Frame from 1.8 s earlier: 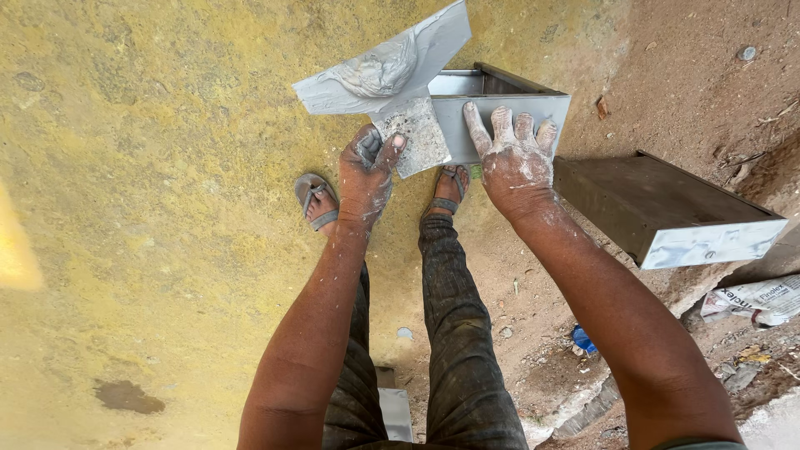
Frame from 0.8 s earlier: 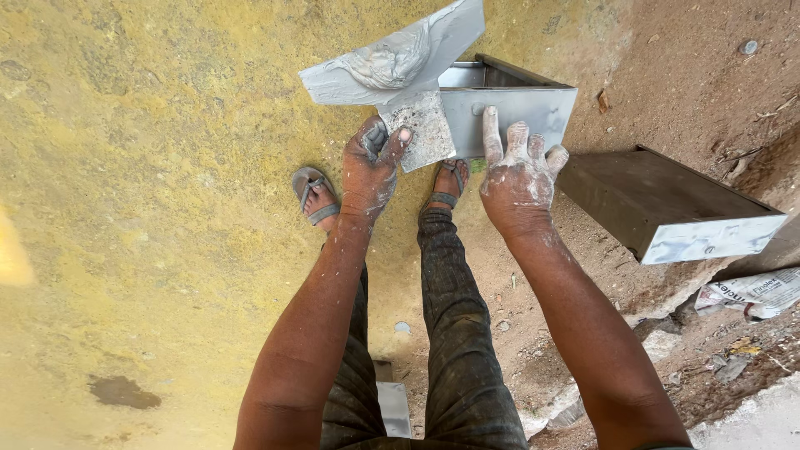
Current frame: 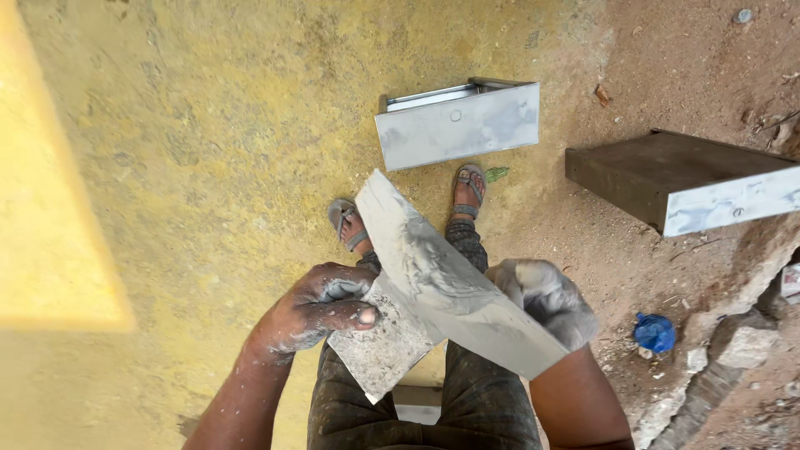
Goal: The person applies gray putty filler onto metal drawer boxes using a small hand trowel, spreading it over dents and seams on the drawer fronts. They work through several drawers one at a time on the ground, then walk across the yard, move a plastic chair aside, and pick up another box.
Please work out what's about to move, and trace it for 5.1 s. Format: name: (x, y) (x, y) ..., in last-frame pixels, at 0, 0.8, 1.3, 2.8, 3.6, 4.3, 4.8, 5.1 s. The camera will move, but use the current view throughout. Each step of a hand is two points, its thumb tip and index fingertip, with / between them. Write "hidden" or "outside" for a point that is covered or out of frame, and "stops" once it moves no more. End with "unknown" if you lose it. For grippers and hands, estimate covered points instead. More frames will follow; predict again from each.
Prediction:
wide metal putty trowel: (422, 297) (509, 351) (497, 391) (395, 334) (422, 330) (415, 285) (446, 283) (436, 261)
metal drawer box with gray front: (688, 185) (688, 185) (666, 206) (402, 261) (419, 238) (420, 239) (415, 237) (411, 242)
left hand: (367, 317)/(384, 295) (478, 359)/(476, 331) (472, 425)/(476, 405) (407, 370)/(403, 358) (375, 297)/(363, 294) (373, 301)/(371, 297) (363, 295)/(363, 293) (363, 298)/(361, 297)
right hand: (504, 297)/(491, 240) (650, 271)/(670, 218) (632, 257)/(616, 199) (423, 324)/(412, 294) (439, 366)/(430, 333) (422, 322)/(414, 288) (449, 320)/(444, 289) (440, 297)/(431, 265)

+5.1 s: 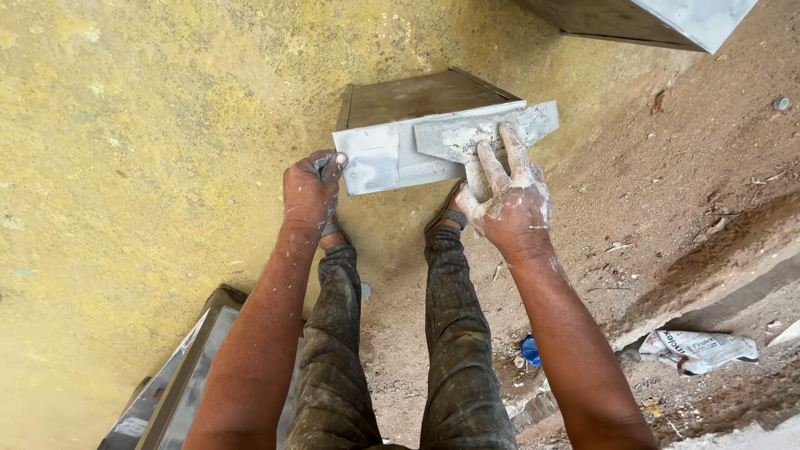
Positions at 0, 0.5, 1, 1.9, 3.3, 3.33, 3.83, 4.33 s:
wide metal putty trowel: (488, 145) (484, 144) (463, 235) (392, 158) (414, 196) (413, 197) (445, 214) (397, 163)
left hand: (344, 158)/(337, 159) (343, 161)/(338, 162) (354, 164)/(349, 165) (381, 196)/(355, 128) (383, 179)/(364, 106) stops
right hand: (461, 194)/(479, 146) (459, 197)/(475, 149) (448, 273)/(459, 236) (377, 204)/(381, 161) (403, 234)/(397, 205) (399, 233)/(394, 205) (454, 255)/(434, 228) (426, 207)/(392, 190)

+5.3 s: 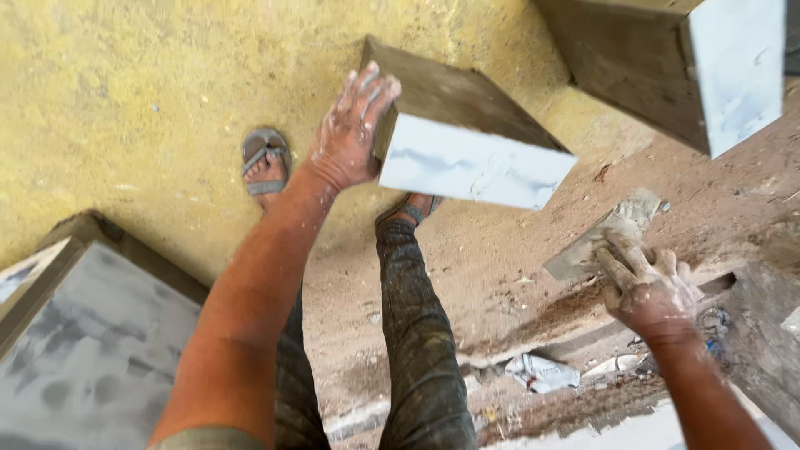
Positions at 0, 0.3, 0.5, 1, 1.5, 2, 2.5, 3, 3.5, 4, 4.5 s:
wide metal putty trowel: (610, 241) (523, 283) (434, 311) (447, 308) (568, 189) (329, 290) (477, 247) (450, 255) (553, 197) (539, 162) (556, 184)
metal drawer box with gray front: (465, 131) (466, 135) (466, 135) (466, 135) (466, 135) (466, 135) (473, 140) (475, 133) (469, 131) (447, 125) (458, 130)
left hand: (383, 153)/(388, 83) (351, 238)/(346, 191) (356, 286)/(431, 280) (254, 210)/(332, 144) (308, 175)/(366, 164) (222, 156)/(263, 116) (377, 142)/(330, 66) (374, 133)/(329, 70) (385, 138)/(340, 72) (395, 129)/(345, 74) (387, 135)/(345, 76)
right hand: (610, 273)/(591, 245) (525, 316)/(526, 288) (457, 345)/(451, 317) (458, 334)/(458, 299) (542, 184)/(541, 169) (345, 334)/(338, 298) (453, 280)/(479, 247) (425, 287)/(447, 250) (577, 219)/(531, 200) (559, 179)/(510, 175) (578, 226)/(544, 209)

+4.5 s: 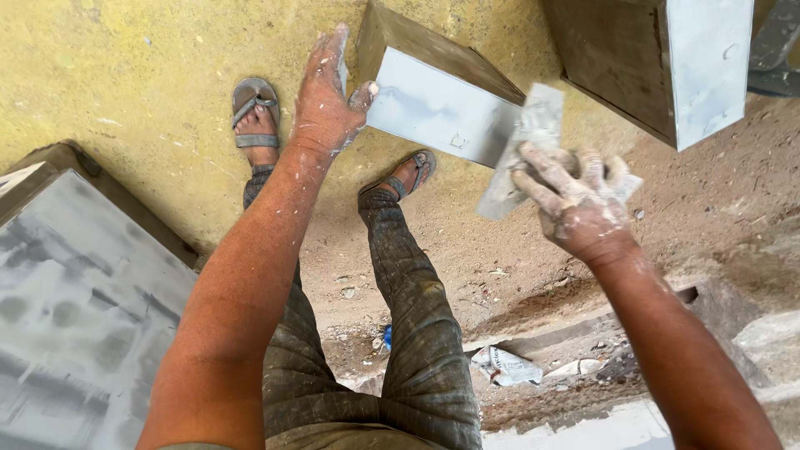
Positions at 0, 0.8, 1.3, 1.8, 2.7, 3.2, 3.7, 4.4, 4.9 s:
wide metal putty trowel: (531, 156) (490, 162) (496, 140) (569, 182) (495, 142) (496, 157) (470, 181) (506, 148) (497, 157)
metal drawer box with gray front: (444, 90) (446, 89) (446, 88) (450, 93) (451, 82) (457, 94) stops
right hand: (547, 198)/(517, 180) (474, 207)/(473, 172) (513, 194)/(477, 166) (575, 221)/(549, 197) (494, 189)/(489, 148) (467, 192)/(486, 155) (432, 206)/(460, 172) (506, 193)/(487, 167) (510, 191)/(482, 168)

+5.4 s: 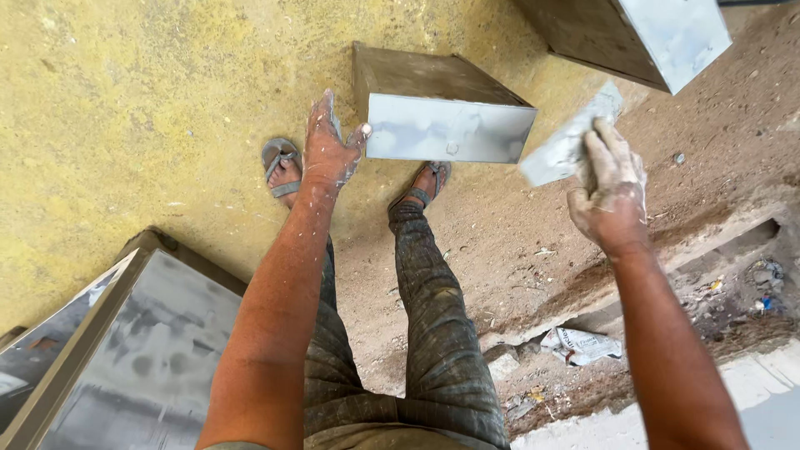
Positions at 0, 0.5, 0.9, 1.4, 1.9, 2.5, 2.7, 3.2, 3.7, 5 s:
wide metal putty trowel: (580, 140) (569, 141) (374, 153) (453, 260) (410, 335) (427, 295) (413, 325) (459, 164) (464, 177) (484, 146)
left hand: (374, 124)/(326, 80) (368, 138)/(330, 129) (338, 142)/(327, 138) (157, 201)/(294, 129) (400, 264)/(419, 209) (386, 238)/(451, 230) (354, 206)/(405, 167) (367, 145)/(313, 92) stops
right hand: (568, 174)/(578, 121) (549, 136)/(552, 124) (360, 182)/(362, 156) (448, 290)/(437, 266) (439, 350)/(392, 348) (455, 331)/(438, 296) (429, 314)/(407, 318) (473, 197)/(446, 168) (431, 210)/(446, 178) (498, 182)/(473, 159)

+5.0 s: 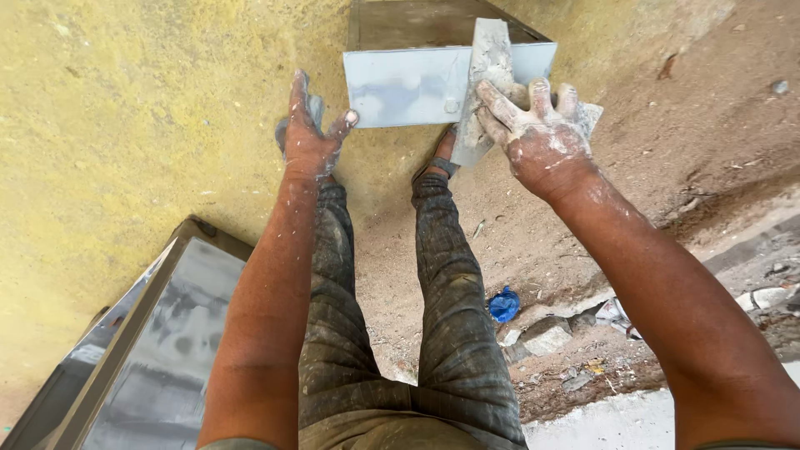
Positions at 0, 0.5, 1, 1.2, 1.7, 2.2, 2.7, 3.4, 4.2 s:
wide metal putty trowel: (496, 98) (608, 138) (449, 292) (399, 342) (362, 233) (331, 101) (332, 96) (336, 96) (341, 98)
left hand: (362, 111)/(299, 63) (367, 104)/(297, 56) (348, 304)/(416, 234) (370, 308)/(405, 223) (354, 293)/(358, 278) (347, 144)/(344, 127) (354, 145)/(347, 130) (353, 146)/(350, 132) (354, 148)/(351, 135)
right hand: (516, 140)/(485, 115) (604, 178)/(582, 141) (441, 319)/(424, 310) (424, 367)/(396, 352) (399, 268)/(377, 215) (433, 155)/(462, 86) (480, 145)/(442, 100) (468, 138)/(458, 81) (405, 179)/(443, 115)

